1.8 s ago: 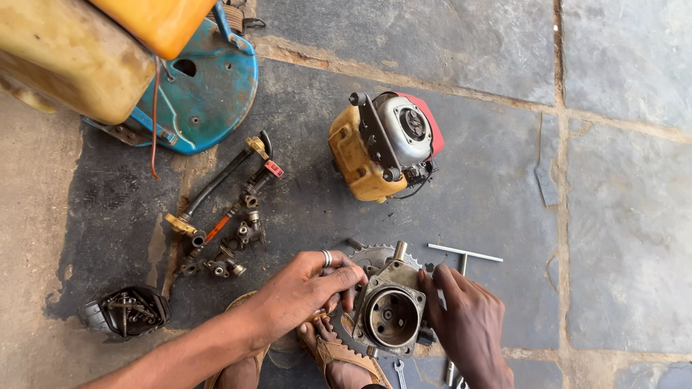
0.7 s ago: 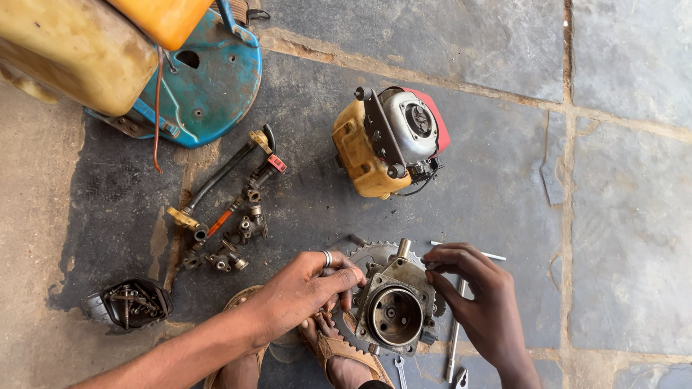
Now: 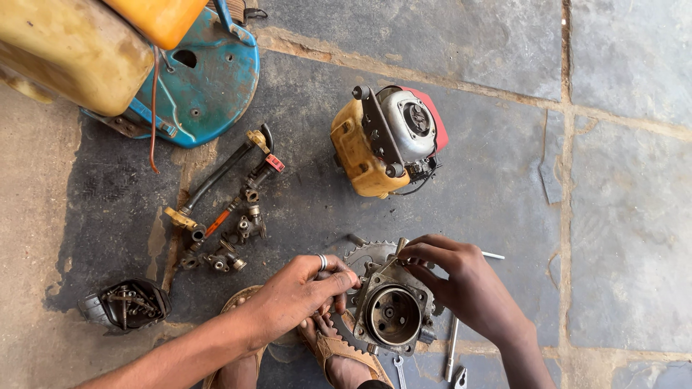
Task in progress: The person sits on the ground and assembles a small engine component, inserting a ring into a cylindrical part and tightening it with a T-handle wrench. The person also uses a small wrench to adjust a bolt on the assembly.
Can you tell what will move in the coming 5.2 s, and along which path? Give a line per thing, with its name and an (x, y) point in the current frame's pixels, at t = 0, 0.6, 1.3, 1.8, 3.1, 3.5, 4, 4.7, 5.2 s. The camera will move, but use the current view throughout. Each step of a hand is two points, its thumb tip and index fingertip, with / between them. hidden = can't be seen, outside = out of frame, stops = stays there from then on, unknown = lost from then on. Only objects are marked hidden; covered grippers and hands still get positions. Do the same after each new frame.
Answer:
handful of small dark bolts: hidden hidden (344, 291) (338, 289) hidden hidden hidden hidden (331, 267)
long steel bolt: (388, 264) (385, 266) (378, 273) hidden hidden hidden hidden hidden hidden
left hand: (351, 277)/(356, 290) (345, 273)/(354, 285) (331, 289)/(364, 292) (326, 238)/(373, 274) (349, 288)/(354, 293) (365, 283)/(362, 279) (362, 281)/(360, 271) (358, 280)/(358, 273) (366, 279)/(368, 268)
right hand: (404, 270)/(398, 256) (400, 274)/(397, 258) (387, 261)/(411, 266) (362, 305)/(370, 281) (380, 275)/(354, 266) (375, 274)/(357, 265) (375, 273)/(366, 263) stops

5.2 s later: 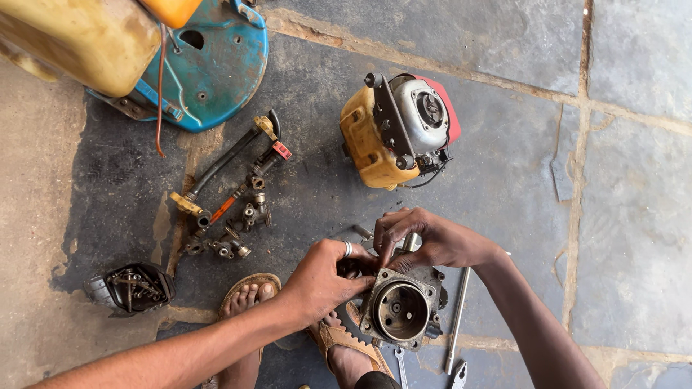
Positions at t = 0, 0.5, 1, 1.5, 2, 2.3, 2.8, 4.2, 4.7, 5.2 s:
handful of small dark bolts: (347, 268) (340, 268) (340, 271) (324, 270) (336, 272) (342, 270) (340, 272) (315, 278) (315, 282) (313, 283)
left hand: (381, 281)/(383, 270) (371, 285)/(376, 271) (370, 282)/(378, 268) (356, 288)/(353, 271) (369, 287)/(371, 276) (372, 287)/(373, 279) (367, 282)/(374, 275) (345, 295)/(343, 279) (341, 303)/(341, 287) (338, 303)/(340, 289)
right hand: (386, 275)/(380, 265) (390, 278)/(374, 266) (386, 279)/(372, 268) (396, 278)/(375, 260) (393, 275)/(371, 259) (387, 280)/(365, 265) (392, 282)/(380, 265) (394, 283)/(370, 274) (392, 280)/(370, 277) (396, 274)/(373, 264)

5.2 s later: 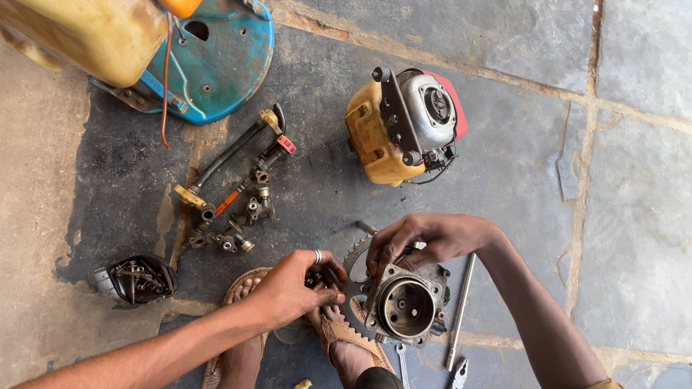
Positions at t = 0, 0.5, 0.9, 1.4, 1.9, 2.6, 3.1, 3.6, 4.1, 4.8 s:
metal pump housing with round clutch drum: (408, 304) (406, 303) (406, 303) (405, 302) (406, 302) (405, 299) (403, 297) (401, 297) (388, 286) (374, 246)
handful of small dark bolts: (317, 279) (316, 281) (315, 282) (317, 281) (316, 281) (307, 278) (303, 278) (302, 278) (290, 275) hidden
left hand: (342, 299)/(344, 285) (340, 302)/(341, 286) (339, 303)/(340, 287) (339, 303)/(339, 288) (336, 300)/(338, 284) (331, 300)/(329, 283) (326, 298)/(325, 284) (324, 298)/(325, 284) (312, 294)/(316, 282) (319, 235)/(331, 232)
right hand: (401, 271)/(379, 261) (397, 279)/(372, 278) (395, 274)/(373, 274) (394, 279)/(371, 272) (396, 277)/(374, 271) (394, 270)/(373, 268) (389, 266)/(370, 268) (388, 272)/(367, 265) (381, 263)/(365, 255) (359, 228)/(339, 213)

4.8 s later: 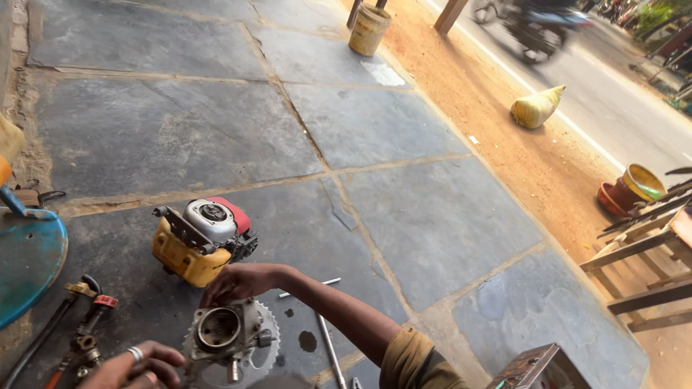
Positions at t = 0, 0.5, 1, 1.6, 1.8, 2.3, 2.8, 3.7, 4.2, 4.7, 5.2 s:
metal pump housing with round clutch drum: (223, 328) (229, 319) (232, 319) (231, 321) (232, 316) (236, 316) (237, 320) (240, 325) stops
left hand: (176, 356)/(190, 349) (205, 304)/(205, 303) (150, 347)/(164, 346) (209, 340)/(209, 337) (227, 332)/(226, 330) (239, 333)/(230, 328) (245, 345)/(237, 339) (256, 354)/(232, 350) (254, 352)/(234, 350) (255, 353)/(237, 352) (257, 353)/(239, 360)
right hand: (201, 321)/(179, 320) (211, 339)/(197, 295) (254, 336)/(206, 303) (236, 344)/(199, 315) (239, 354)/(204, 327) (251, 353)/(223, 324) (260, 356)/(229, 331) (278, 359)/(248, 336) (278, 366)/(243, 344) (279, 361)/(249, 337) (276, 360)/(250, 333)

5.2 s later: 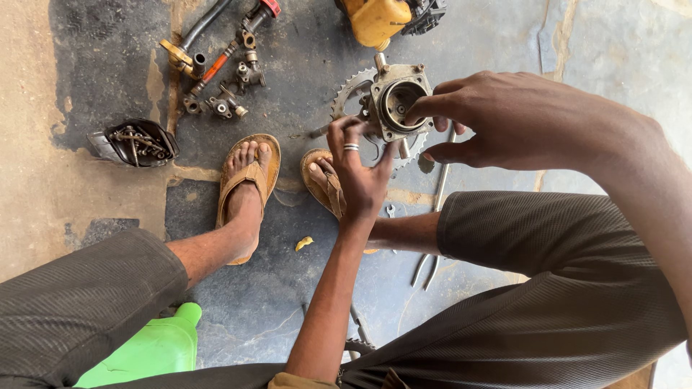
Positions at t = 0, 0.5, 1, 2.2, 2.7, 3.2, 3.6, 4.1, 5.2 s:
metal pump housing with round clutch drum: (401, 103) (400, 104) (400, 105) (397, 106) (399, 106) (399, 106) (400, 105) (398, 106) (417, 116)
left hand: (396, 138)/(376, 134) (397, 138)/(378, 136) (394, 141)/(379, 140) (391, 142)/(374, 138) (390, 140)/(374, 135) (392, 136)/(379, 132) (392, 133)/(380, 129) (370, 153)/(388, 148) (386, 110)/(386, 89)
right hand: (429, 156)/(411, 113) (429, 160)/(414, 113) (431, 162)/(416, 117) (434, 156)/(420, 105) (436, 150)/(415, 105) (442, 141)/(424, 105) (445, 136)/(426, 106) (434, 164)/(420, 132) (547, 57)/(548, 38)

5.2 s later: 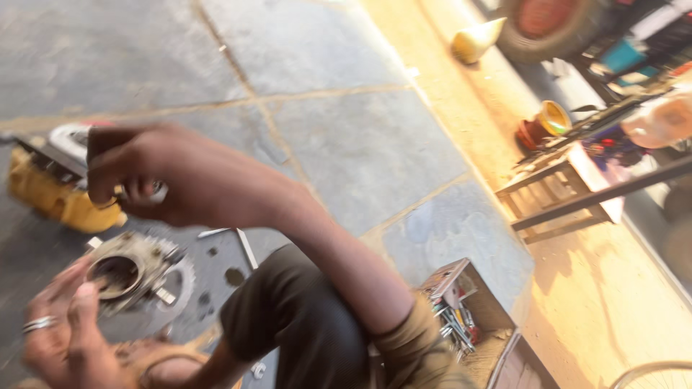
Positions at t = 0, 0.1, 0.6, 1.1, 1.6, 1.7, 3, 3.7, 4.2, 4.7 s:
left hand: (87, 289)/(83, 271) (118, 281)/(90, 264) (144, 279)/(85, 243) (124, 299)/(85, 264) (129, 304)/(91, 267) (130, 305)/(92, 269) (130, 290)/(90, 251) (135, 285)/(94, 245) (132, 287)/(92, 248) (132, 290)/(93, 251)
right hand: (129, 209)/(114, 202) (167, 171)/(149, 160) (188, 280)/(185, 266) (165, 288)/(165, 276) (162, 289)/(162, 272) (165, 288)/(163, 273) (155, 289)/(154, 277) stops

